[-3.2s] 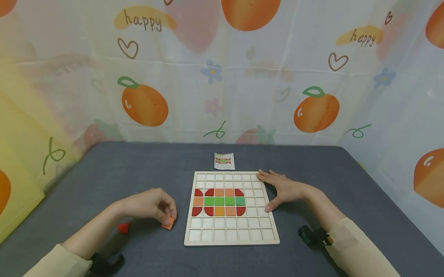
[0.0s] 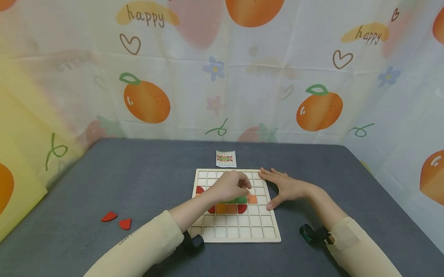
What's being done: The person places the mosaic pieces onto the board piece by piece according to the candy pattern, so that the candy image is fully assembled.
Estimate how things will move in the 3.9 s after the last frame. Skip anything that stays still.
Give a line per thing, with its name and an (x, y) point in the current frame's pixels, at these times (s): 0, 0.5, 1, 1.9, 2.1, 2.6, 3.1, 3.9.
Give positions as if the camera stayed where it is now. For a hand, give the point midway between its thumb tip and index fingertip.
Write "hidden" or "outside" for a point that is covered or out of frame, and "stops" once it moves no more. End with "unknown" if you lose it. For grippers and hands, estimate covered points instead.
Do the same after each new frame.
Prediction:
red quarter-circle mosaic tile: (126, 224) (126, 224) (126, 224) (126, 224) (126, 224) (130, 222) (136, 216) (166, 192)
left hand: (245, 191) (215, 182) (175, 192) (128, 220) (125, 223) (129, 221) (135, 215) (167, 195)

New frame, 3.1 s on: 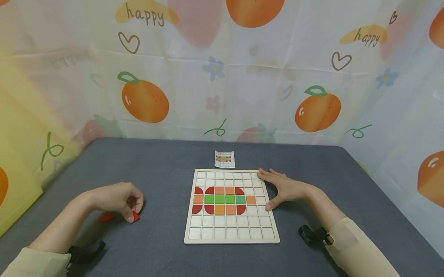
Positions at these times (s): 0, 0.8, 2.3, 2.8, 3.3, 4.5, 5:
red quarter-circle mosaic tile: (134, 217) (165, 193) (247, 179) (249, 190) stops
left hand: (132, 216) (166, 195) (245, 174) (248, 185) (250, 188) (236, 175) (184, 178)

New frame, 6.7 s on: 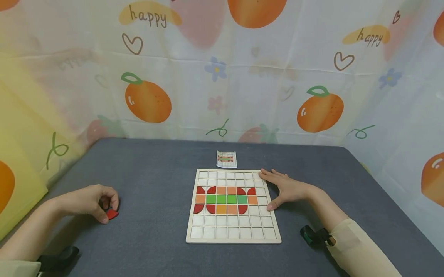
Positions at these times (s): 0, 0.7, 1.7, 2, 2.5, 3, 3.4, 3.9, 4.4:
red quarter-circle mosaic tile: (112, 215) (122, 203) (191, 192) (211, 199) (240, 204) (255, 207) stops
left hand: (109, 215) (121, 204) (190, 192) (210, 196) (236, 201) (251, 204) stops

